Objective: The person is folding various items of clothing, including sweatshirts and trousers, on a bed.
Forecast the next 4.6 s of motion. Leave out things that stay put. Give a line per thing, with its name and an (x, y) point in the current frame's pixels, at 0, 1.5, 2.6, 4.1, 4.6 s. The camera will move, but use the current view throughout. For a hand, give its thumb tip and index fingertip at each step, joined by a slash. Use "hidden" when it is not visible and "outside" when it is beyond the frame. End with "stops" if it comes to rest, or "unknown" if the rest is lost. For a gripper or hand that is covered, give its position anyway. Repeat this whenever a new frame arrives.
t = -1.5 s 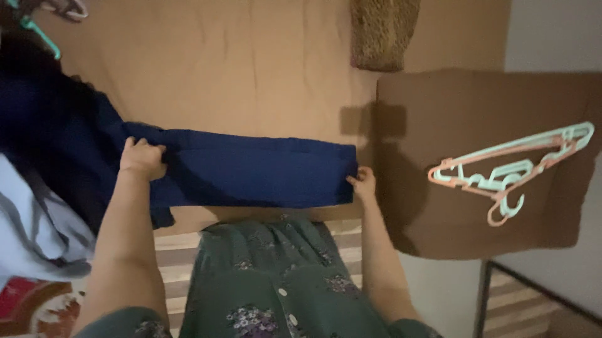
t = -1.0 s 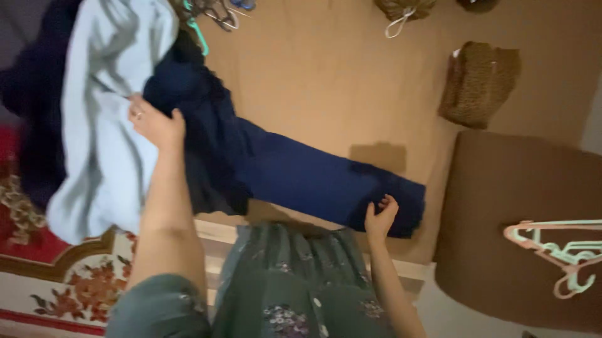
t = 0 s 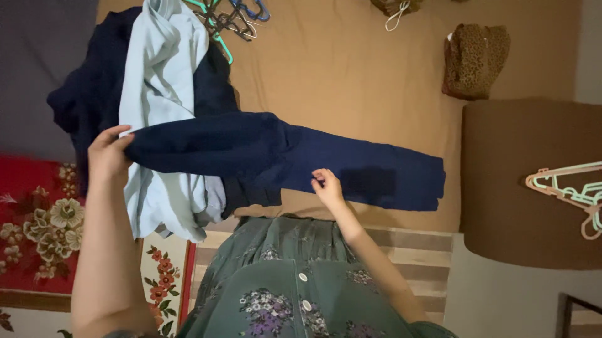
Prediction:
navy drawstring hoodie: (296, 160) (375, 154) (364, 166) (406, 181) (419, 179)
left hand: (130, 136)/(128, 126) (296, 162)/(298, 135) (284, 155)/(269, 149) (357, 168)/(351, 161) (392, 165)/(384, 144)
right hand: (313, 179)/(314, 173) (349, 174)/(360, 158) (338, 192)/(339, 168) (393, 202)/(392, 206) (396, 209)/(399, 208)

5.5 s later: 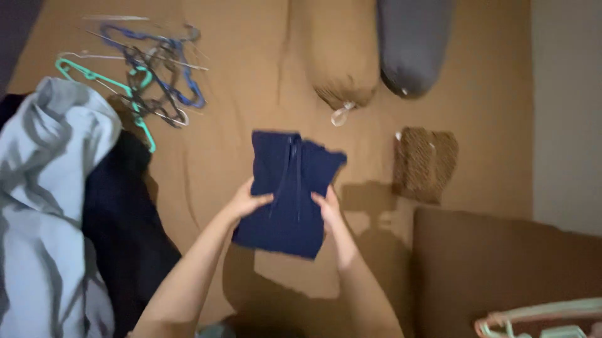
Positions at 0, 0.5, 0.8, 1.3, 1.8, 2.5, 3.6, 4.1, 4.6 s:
navy drawstring hoodie: (288, 193) (265, 86) (267, 98) (278, 94) stops
light blue sweatshirt: (47, 207) (47, 207) (47, 207) (47, 207) (130, 200) (246, 256) (270, 276) (268, 289) (333, 240)
left hand: (274, 198)/(268, 179) (233, 121)/(224, 111) (234, 138)/(229, 132) (153, 191)/(136, 176) (57, 203)/(54, 198) (168, 238)/(140, 213) (238, 243)/(233, 233) (294, 254)/(282, 253) (319, 242)/(327, 186)
right hand: (312, 194)/(318, 176) (301, 125)/(303, 128) (286, 143)/(284, 149) (305, 198)/(305, 194) (230, 233)/(230, 227) (302, 257)/(300, 243) (299, 254)/(303, 244) (298, 251)/(294, 245) (425, 297)/(411, 272)

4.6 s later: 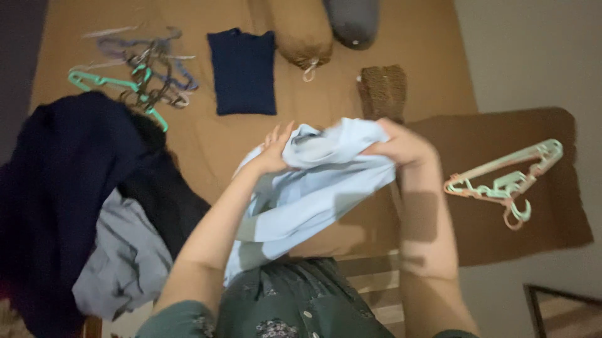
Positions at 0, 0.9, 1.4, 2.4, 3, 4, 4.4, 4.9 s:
light blue sweatshirt: (310, 183) (466, 147) (280, 170) (263, 183) (274, 202) (277, 182) stops
right hand: (364, 154)/(352, 144) (576, 163)/(575, 156) (245, 246)/(243, 218) (345, 203)/(347, 206) (365, 244)/(372, 247) (361, 198)/(361, 196) (355, 211)/(361, 211) (371, 216)/(379, 221)

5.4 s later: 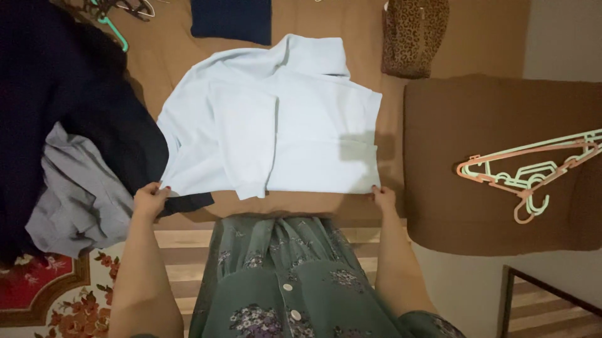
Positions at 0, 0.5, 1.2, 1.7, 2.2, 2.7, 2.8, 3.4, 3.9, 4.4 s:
light blue sweatshirt: (273, 127) (276, 131) (268, 121) (273, 124) (270, 123) (274, 124) (275, 124) (274, 126) (277, 138) (275, 152)
left hand: (167, 187)/(162, 185) (170, 191)/(157, 190) (191, 160)/(212, 164) (185, 158)/(196, 164) (179, 181)/(181, 179) (181, 156)/(156, 164) (196, 139)/(172, 136) (209, 69)/(202, 50) (187, 101)/(185, 101) (203, 164)/(198, 158)
right hand: (372, 186)/(373, 191) (318, 176)/(323, 174) (378, 152)/(380, 152) (403, 161)/(404, 161) (382, 177)/(404, 169) (385, 164)/(406, 159) (382, 150)/(393, 143) (364, 97)/(363, 82) (376, 120)/(375, 114) (369, 169)/(366, 160)

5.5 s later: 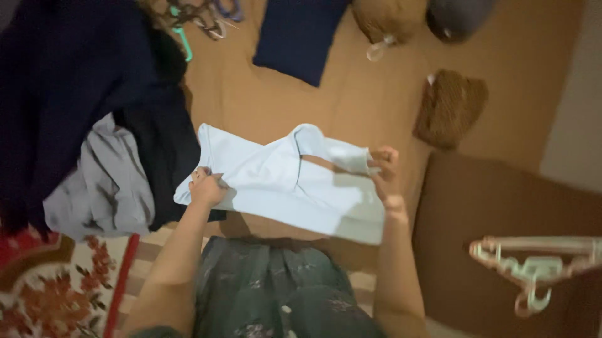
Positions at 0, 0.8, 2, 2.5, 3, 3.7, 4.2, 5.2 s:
light blue sweatshirt: (287, 183) (281, 193) (285, 193) (276, 198) (296, 200) (279, 188) (270, 191) (284, 194)
left hand: (225, 188)/(222, 178) (206, 130)/(211, 129) (236, 166)/(235, 163) (236, 165)/(222, 145) (254, 193)/(247, 169) (217, 162)/(239, 171) (232, 182)/(229, 179) (317, 50)/(308, 13)
right hand: (367, 170)/(370, 160) (367, 286)/(378, 279) (405, 217)/(405, 218) (382, 218)/(400, 229) (379, 225)/(374, 219) (262, 220)/(273, 198) (296, 199)/(314, 181) (370, 45)/(400, 44)

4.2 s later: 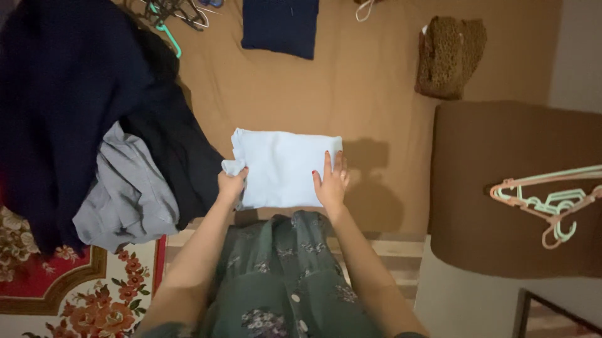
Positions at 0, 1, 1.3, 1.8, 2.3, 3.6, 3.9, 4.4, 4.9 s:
light blue sweatshirt: (284, 169) (298, 168) (298, 168) (298, 168) (279, 169) outside outside outside outside
left hand: (246, 169)/(242, 167) (301, 10)/outside (304, 9)/outside (302, 11)/outside (275, 109)/(264, 99) (340, 22)/(325, 23) (342, 33)/(323, 29) (310, 93)/(298, 76) (177, 158)/(148, 151)
right hand: (313, 172)/(327, 152) outside outside outside (322, 147)/(320, 140) (390, 31)/(401, 28) (382, 42)/(382, 47) (352, 89)/(377, 73) (276, 143)/(270, 131)

